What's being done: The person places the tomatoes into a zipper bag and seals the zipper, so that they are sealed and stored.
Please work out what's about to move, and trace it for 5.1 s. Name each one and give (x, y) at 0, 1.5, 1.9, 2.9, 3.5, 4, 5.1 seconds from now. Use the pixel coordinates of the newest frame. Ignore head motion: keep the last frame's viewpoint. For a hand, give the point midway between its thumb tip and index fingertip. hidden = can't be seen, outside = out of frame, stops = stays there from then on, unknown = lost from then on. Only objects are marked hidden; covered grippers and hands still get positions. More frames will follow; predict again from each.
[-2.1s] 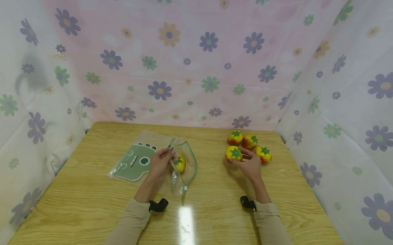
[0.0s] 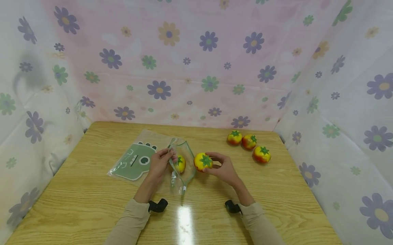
yellow-red tomato: (203, 162) (193, 162) (192, 163) (188, 163) (186, 162) (185, 165) (182, 162)
right hand: (208, 162) (197, 163) (196, 164) (192, 163) (188, 162) (187, 166) (185, 162)

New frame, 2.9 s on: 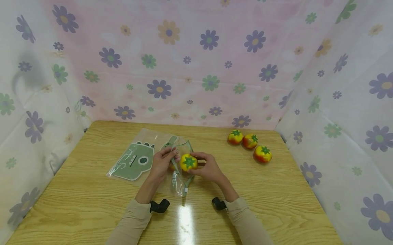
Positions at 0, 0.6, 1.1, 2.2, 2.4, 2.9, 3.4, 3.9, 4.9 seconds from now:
yellow-red tomato: (189, 163) (186, 162) (185, 165) (183, 161) stops
right hand: (192, 163) (188, 162) (187, 166) (186, 161) (186, 163) (186, 162) (185, 161) (185, 162) (207, 153)

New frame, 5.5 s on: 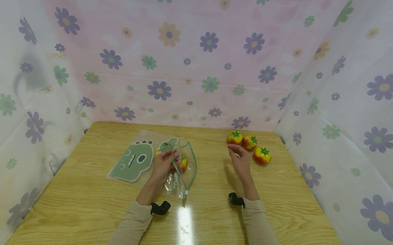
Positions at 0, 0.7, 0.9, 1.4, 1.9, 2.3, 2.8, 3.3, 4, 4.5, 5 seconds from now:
yellow-red tomato: (262, 156) (262, 156) (262, 156) (263, 154) (263, 154) (263, 155) (262, 155) (261, 156) (259, 157) (252, 159) (242, 159)
right hand: (233, 149) (261, 148) (268, 149) (269, 154) (270, 154) (268, 154) (267, 155) (267, 156) (265, 158) (258, 159) (249, 160)

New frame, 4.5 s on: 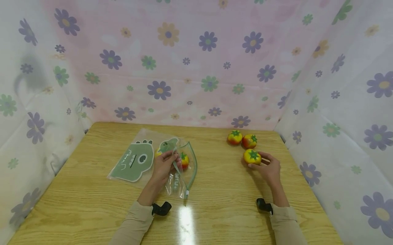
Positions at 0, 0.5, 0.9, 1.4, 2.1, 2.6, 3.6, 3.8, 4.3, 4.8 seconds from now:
yellow-red tomato: (252, 158) (243, 158) (232, 158) (216, 160) (198, 162) (196, 162) (190, 163) stops
right hand: (258, 158) (249, 159) (238, 159) (222, 161) (204, 164) (201, 163) (195, 164) (195, 164) (194, 164) (192, 164)

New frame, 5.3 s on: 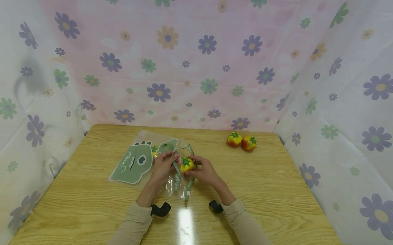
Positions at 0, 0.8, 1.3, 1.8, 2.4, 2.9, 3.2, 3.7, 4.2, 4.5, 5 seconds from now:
yellow-red tomato: (187, 165) (185, 165) (183, 165) (181, 166) (177, 168) stops
right hand: (191, 165) (187, 164) (185, 165) (184, 165) (182, 164) (187, 163) (197, 159) (210, 156) (221, 154) (227, 154) (237, 153)

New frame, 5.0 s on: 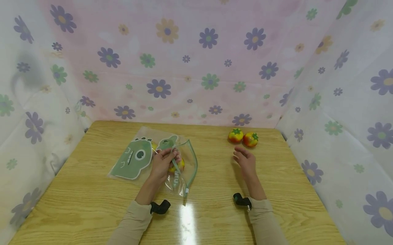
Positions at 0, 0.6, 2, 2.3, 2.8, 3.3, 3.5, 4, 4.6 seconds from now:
yellow-red tomato: (251, 140) (251, 140) (251, 140) (250, 140) (250, 136) (246, 136) (242, 139) (232, 144) (222, 151)
right hand: (239, 150) (252, 148) (259, 138) (258, 137) (255, 135) (250, 136) (247, 138) (238, 144) (228, 150)

